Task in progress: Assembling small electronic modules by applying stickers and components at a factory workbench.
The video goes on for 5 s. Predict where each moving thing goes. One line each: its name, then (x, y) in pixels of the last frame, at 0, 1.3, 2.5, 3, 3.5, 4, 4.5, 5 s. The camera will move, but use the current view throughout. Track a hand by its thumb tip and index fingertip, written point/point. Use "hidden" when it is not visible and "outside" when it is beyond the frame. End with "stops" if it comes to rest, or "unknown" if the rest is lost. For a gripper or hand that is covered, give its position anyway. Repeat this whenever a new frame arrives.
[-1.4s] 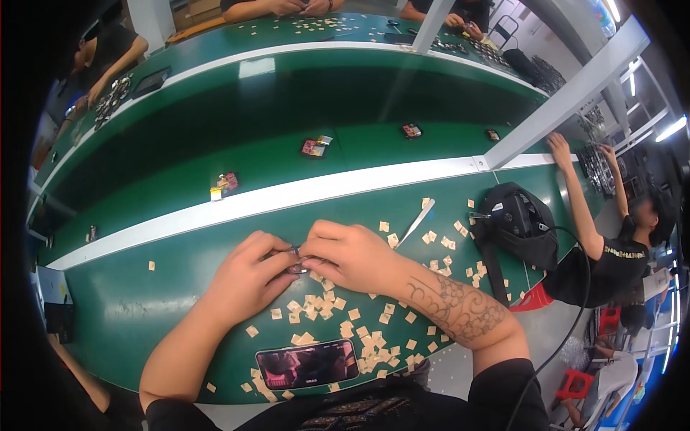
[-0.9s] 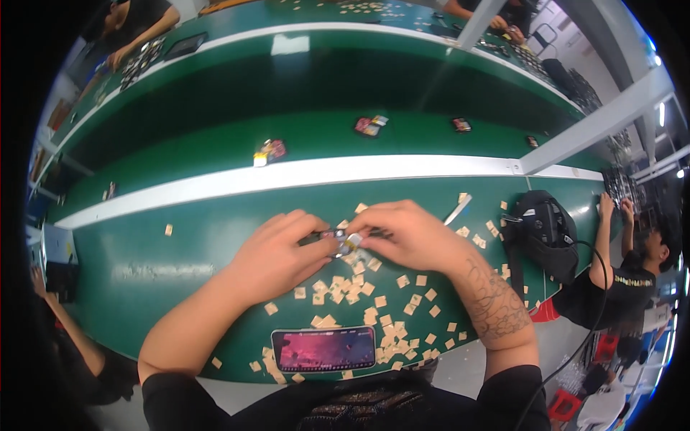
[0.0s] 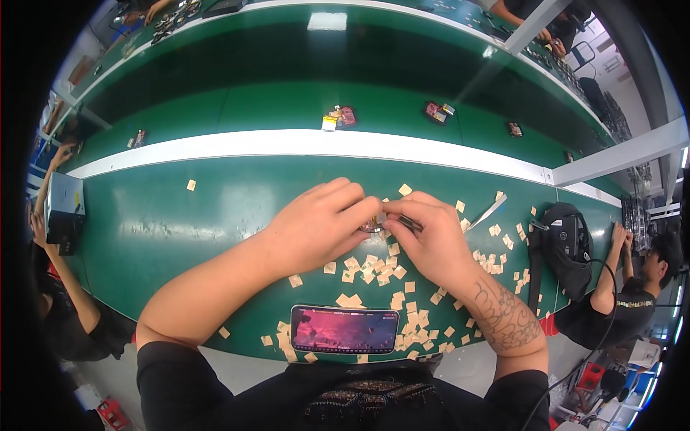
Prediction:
small black module with red circuit board: (373, 222) (393, 209) hidden (487, 102) stops
small black module with red circuit board: (437, 112) (437, 112) (499, 127) (393, 218) (363, 223) (376, 219) stops
metal tweezers: (405, 221) (342, 275) hidden (403, 213) (400, 227) (407, 223) (415, 220) (413, 226)
left hand: (362, 234)/(373, 213) (351, 227)/(353, 218) (455, 135)/(478, 110) (367, 236)/(385, 192) (369, 247)/(374, 213) (328, 232)/(338, 196) (359, 246)/(371, 227) (357, 248)/(373, 229)
right hand: (388, 223)/(384, 209) (343, 349)/(337, 297) (363, 223)/(359, 206) (408, 221)/(399, 205) (398, 231)/(399, 222) (365, 226)/(368, 204) (397, 227)/(391, 212) (403, 228)/(393, 211)

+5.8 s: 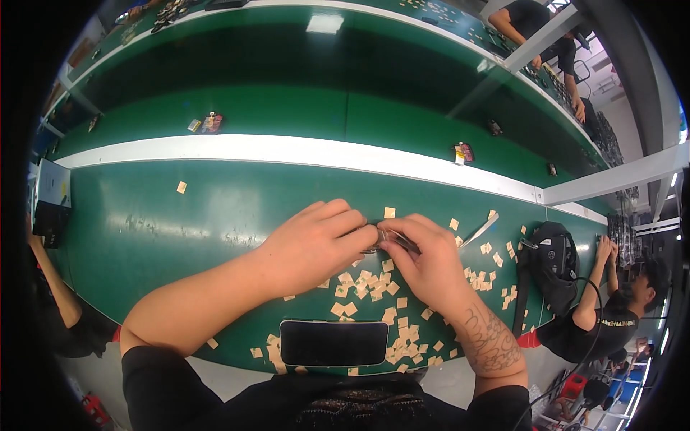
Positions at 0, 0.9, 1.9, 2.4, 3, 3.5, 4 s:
small black module with red circuit board: (376, 239) (369, 245) (456, 132) (491, 136) stops
small black module with red circuit board: (464, 152) (464, 152) (464, 152) hidden hidden (365, 232) (371, 236)
metal tweezers: (402, 241) (392, 237) (386, 201) hidden hidden (400, 234) (404, 240)
left hand: (356, 257)/(365, 239) (357, 257)/(367, 231) (411, 111)/(401, 109) (482, 161)/(489, 153) (369, 241)/(403, 197) (364, 250)/(379, 215) (370, 258)/(376, 223)
right hand: (385, 243)/(383, 225) (379, 240)/(379, 229) (382, 214)/(389, 197) (360, 227)/(360, 223) (383, 231)/(375, 213) (407, 241)/(405, 234) (419, 253)/(415, 245)

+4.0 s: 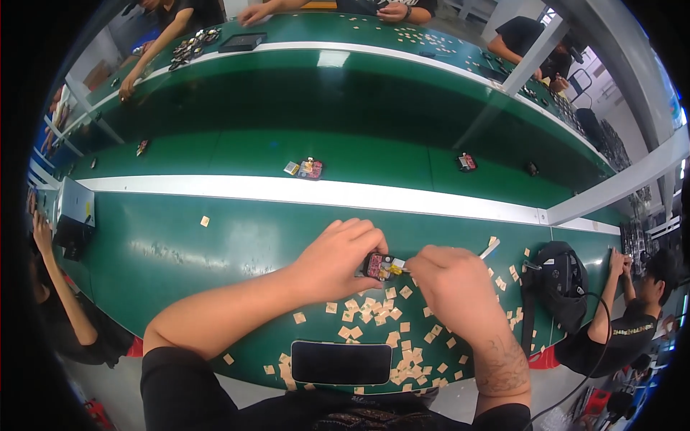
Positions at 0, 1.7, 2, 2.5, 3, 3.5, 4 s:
left hand: (376, 287)/(381, 255) (372, 289)/(387, 259) (371, 288)/(387, 263) (370, 292)/(383, 258) (366, 290)/(378, 275) (368, 290)/(376, 273) (370, 288)/(375, 269)
right hand: (421, 280)/(417, 274) (405, 291)/(402, 279) (408, 295)/(403, 280) (399, 275)/(404, 263) (401, 271)/(396, 258) (392, 276)/(388, 260) (390, 278)/(389, 262)

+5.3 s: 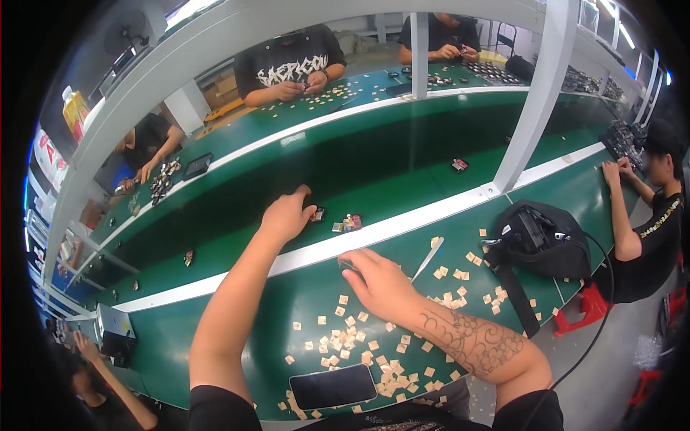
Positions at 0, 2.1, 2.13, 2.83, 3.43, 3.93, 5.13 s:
small black module with red circuit board: (316, 214) (411, 182) stops
small black module with red circuit board: (351, 223) (338, 302) (337, 302) (337, 309) (336, 307) (334, 304) (324, 311)
metal tweezers: (347, 264) (365, 284) (367, 284) (357, 296) (362, 293) (362, 292) (355, 301)
left hand: (314, 208)/(308, 195) (334, 318)/(331, 280) (334, 318)/(330, 281) (332, 321)/(330, 303) (331, 322)/(335, 304) (331, 325)/(335, 310) (335, 320)/(326, 303)
right hand: (343, 273)/(341, 260) (357, 290)/(356, 285) (358, 291)/(356, 284) (351, 303)/(345, 294) (353, 304)/(344, 293) (354, 300)/(344, 291) (345, 304)/(339, 297)

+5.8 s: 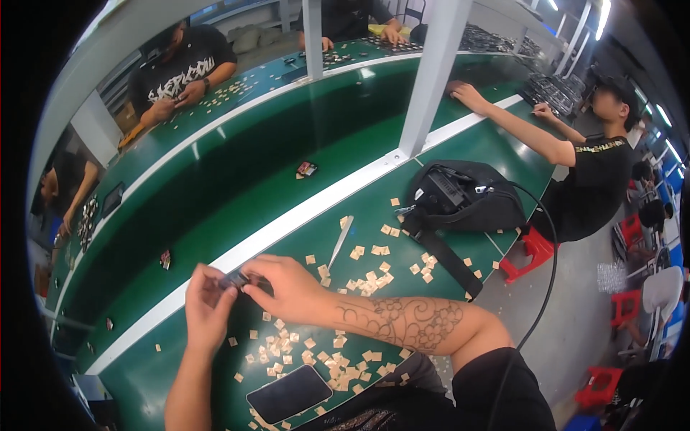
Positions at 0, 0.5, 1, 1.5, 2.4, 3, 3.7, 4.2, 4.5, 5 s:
small black module with red circuit board: (234, 280) (209, 241) stops
small black module with red circuit board: (165, 259) (178, 261) (194, 264) (247, 319) (243, 325) (239, 326) (237, 328) stops
metal tweezers: (257, 280) (259, 292) (262, 303) (265, 314) (281, 310) (279, 307) (279, 306) (280, 309) (283, 307) (282, 298)
left hand: (232, 290)/(222, 281) (211, 247)/(197, 223) (198, 273)/(193, 248) (266, 335)/(251, 308) (269, 333)/(252, 310) (268, 333)/(253, 315) unknown
right hand: (246, 289)/(244, 275) (271, 262)/(272, 265) (268, 262)/(264, 262) (275, 316)/(262, 314) (280, 313)/(265, 304) (273, 309)/(259, 304) (277, 308)/(261, 304) (276, 310)/(262, 309) (283, 310)/(268, 310) (278, 307)/(264, 302)

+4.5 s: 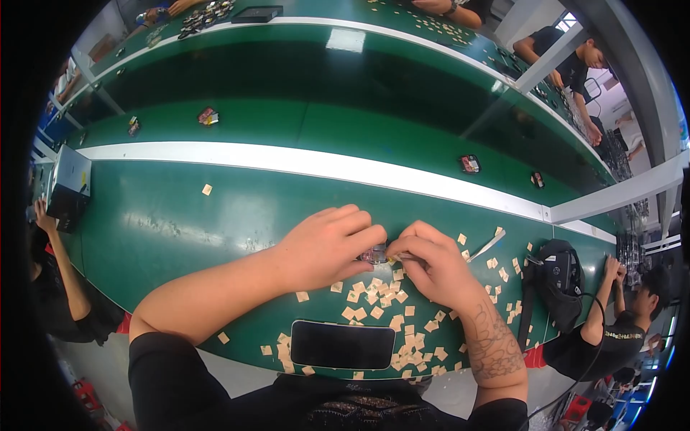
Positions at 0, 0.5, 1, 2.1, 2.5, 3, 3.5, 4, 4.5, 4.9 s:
small black module with red circuit board: (374, 254) (381, 256) (378, 248) (379, 256) (406, 255) (384, 138) (396, 135) stops
small black module with red circuit board: (208, 116) (208, 116) (208, 116) (208, 116) (208, 116) (208, 116) (283, 116) (414, 262) (374, 244) (374, 245)
metal tweezers: (408, 258) (414, 249) (407, 252) (390, 251) (401, 248) (407, 228) (399, 232) (391, 237) (382, 241) (389, 253)
left hand: (368, 270)/(376, 242) (367, 270)/(375, 248) (361, 270)/(368, 259) (364, 268)/(371, 246) (366, 263)/(377, 234) (357, 137)/(362, 123) (259, 134)/(276, 96) (357, 253)/(382, 202) (360, 259)/(390, 208) (366, 266)/(400, 214)
right hand: (401, 258)/(392, 249) (400, 253)/(394, 238) (396, 256)/(391, 241) (384, 252)/(382, 246) (384, 249)/(383, 234) (397, 232)/(400, 219) (391, 227)/(393, 227) (404, 223)/(402, 224) (397, 255)/(387, 243) (400, 263)/(389, 246)

